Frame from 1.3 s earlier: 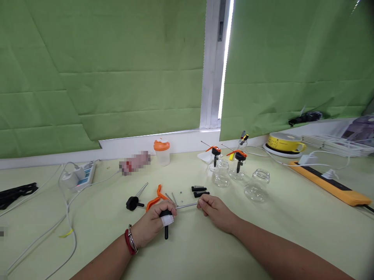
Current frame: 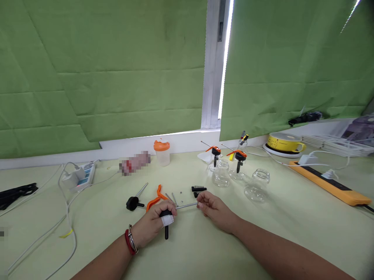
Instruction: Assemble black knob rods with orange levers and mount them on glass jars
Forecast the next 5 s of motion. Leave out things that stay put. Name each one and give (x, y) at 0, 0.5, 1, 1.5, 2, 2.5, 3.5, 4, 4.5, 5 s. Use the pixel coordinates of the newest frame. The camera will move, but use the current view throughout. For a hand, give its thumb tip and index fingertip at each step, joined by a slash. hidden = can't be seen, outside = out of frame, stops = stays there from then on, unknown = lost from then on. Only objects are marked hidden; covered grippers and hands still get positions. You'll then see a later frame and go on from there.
black knob with metal rod: (167, 213) (168, 214) (167, 214) (166, 213) (114, 191) (123, 205) (121, 204) (115, 207) stops
black plastic nozzle tube: (196, 194) (196, 194) (196, 194) (196, 194) (196, 194) (196, 194) (199, 196) (199, 195) (199, 199) (192, 213)
left hand: (175, 218)/(175, 217) (176, 218)/(176, 218) (175, 220)/(176, 220) (172, 217)/(174, 217) (119, 194)/(119, 190) (118, 205)/(123, 201) (120, 200)/(120, 197) (153, 202)/(155, 201) (170, 225)/(175, 227) (176, 229)/(185, 209)
right hand: (199, 203)/(199, 205) (199, 204)/(200, 207) (200, 204)/(200, 209) (199, 203)/(200, 210) (198, 203)/(199, 210) (198, 204)/(201, 211) (207, 190)/(205, 194) (208, 190)/(207, 191) (207, 199)/(203, 197) (203, 211)/(198, 210)

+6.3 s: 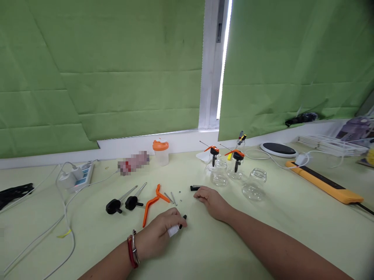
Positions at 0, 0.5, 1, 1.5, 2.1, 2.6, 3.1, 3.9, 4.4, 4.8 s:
black plastic nozzle tube: (183, 221) (172, 219) (172, 221) (174, 216) (173, 214) (174, 215) (178, 216) (183, 220) stops
small metal spring: (199, 198) (204, 195) (205, 195) (206, 194) hidden hidden hidden hidden (199, 211) (200, 213)
left hand: (180, 228)/(190, 230) (177, 206)/(175, 217) (181, 218)/(177, 220) (182, 223)/(181, 222) (181, 222)/(180, 220) (182, 223)/(181, 221) (185, 223)/(185, 222) (192, 228)/(193, 226) stops
right hand: (200, 198)/(193, 200) (205, 196)/(201, 196) (206, 195)/(202, 195) (207, 196)/(202, 195) (207, 199)/(203, 203) (207, 199)/(204, 203) (202, 199)/(199, 204) (190, 215)/(184, 218) (197, 202)/(194, 200) (204, 212)/(201, 218)

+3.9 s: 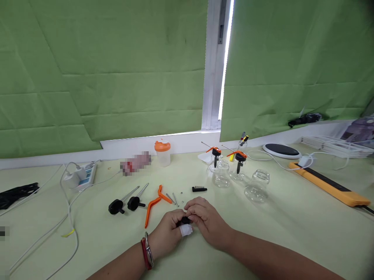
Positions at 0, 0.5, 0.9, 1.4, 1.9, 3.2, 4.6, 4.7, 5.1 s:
black plastic nozzle tube: (185, 221) (185, 220) (185, 220) (186, 221) (185, 221) (179, 226) (174, 237) stops
black plastic nozzle tube: (199, 189) (199, 189) (199, 189) (199, 189) (199, 189) (199, 189) (190, 210) (189, 210) (186, 211)
small metal spring: hidden (201, 213) (202, 215) (191, 214) hidden hidden hidden hidden hidden
left hand: (194, 229)/(195, 227) (193, 228)/(193, 228) (193, 228)/(193, 228) (194, 229)/(194, 228) (194, 228)/(196, 228) (183, 222)/(183, 217) (183, 214)/(190, 208) stops
right hand: (192, 216)/(186, 219) (199, 203)/(196, 201) (206, 213)/(203, 219) (195, 212)/(191, 209) (192, 215)/(189, 217) (206, 192)/(200, 185) (199, 211)/(196, 209) (200, 207)/(196, 206) (202, 191)/(197, 186)

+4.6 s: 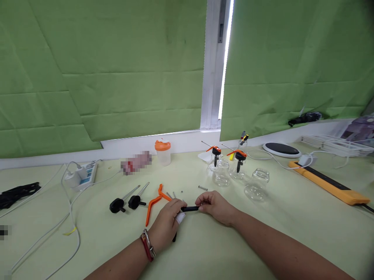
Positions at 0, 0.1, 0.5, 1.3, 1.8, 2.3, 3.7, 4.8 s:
small metal spring: (203, 188) (203, 188) (200, 188) (204, 192) (204, 192) (205, 190) hidden (193, 198)
left hand: (183, 212)/(190, 207) (185, 211)/(190, 209) (184, 210)/(188, 209) (185, 216)/(192, 213) (188, 217)/(192, 214) (188, 217)/(192, 215) (186, 213)/(189, 217) (186, 214)/(189, 217)
right hand: (199, 210)/(196, 207) (200, 205)/(196, 204) (203, 190)/(197, 185) (205, 191)/(201, 190) (205, 189)/(200, 188) (205, 192)/(201, 190) (189, 210)/(187, 211) (191, 201)/(187, 200)

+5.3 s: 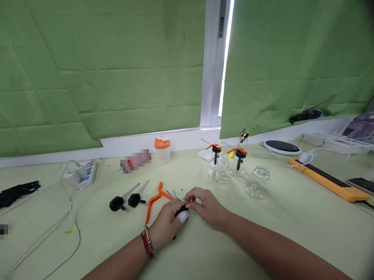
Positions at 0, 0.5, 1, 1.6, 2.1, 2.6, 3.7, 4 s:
black plastic nozzle tube: (175, 236) (175, 236) (175, 236) (175, 236) (175, 236) (174, 226) (183, 219) (186, 218)
black plastic nozzle tube: (184, 209) (184, 208) (185, 209) (184, 209) (184, 211) (190, 212) (188, 218) (191, 217)
small metal spring: (190, 198) (188, 201) (198, 196) (186, 201) hidden hidden hidden hidden
left hand: (185, 213)/(191, 215) (186, 213)/(190, 215) (186, 212)/(191, 214) (186, 212)/(189, 216) (186, 212)/(191, 214) (185, 219)/(186, 207) (185, 231)/(188, 215) (189, 229)/(191, 212)
right hand: (188, 204)/(186, 204) (191, 199)/(188, 199) (202, 198)/(196, 199) (189, 203)/(186, 201) (190, 211)/(187, 213) (190, 204)/(190, 201) (188, 209)/(186, 210) (191, 208)/(189, 207)

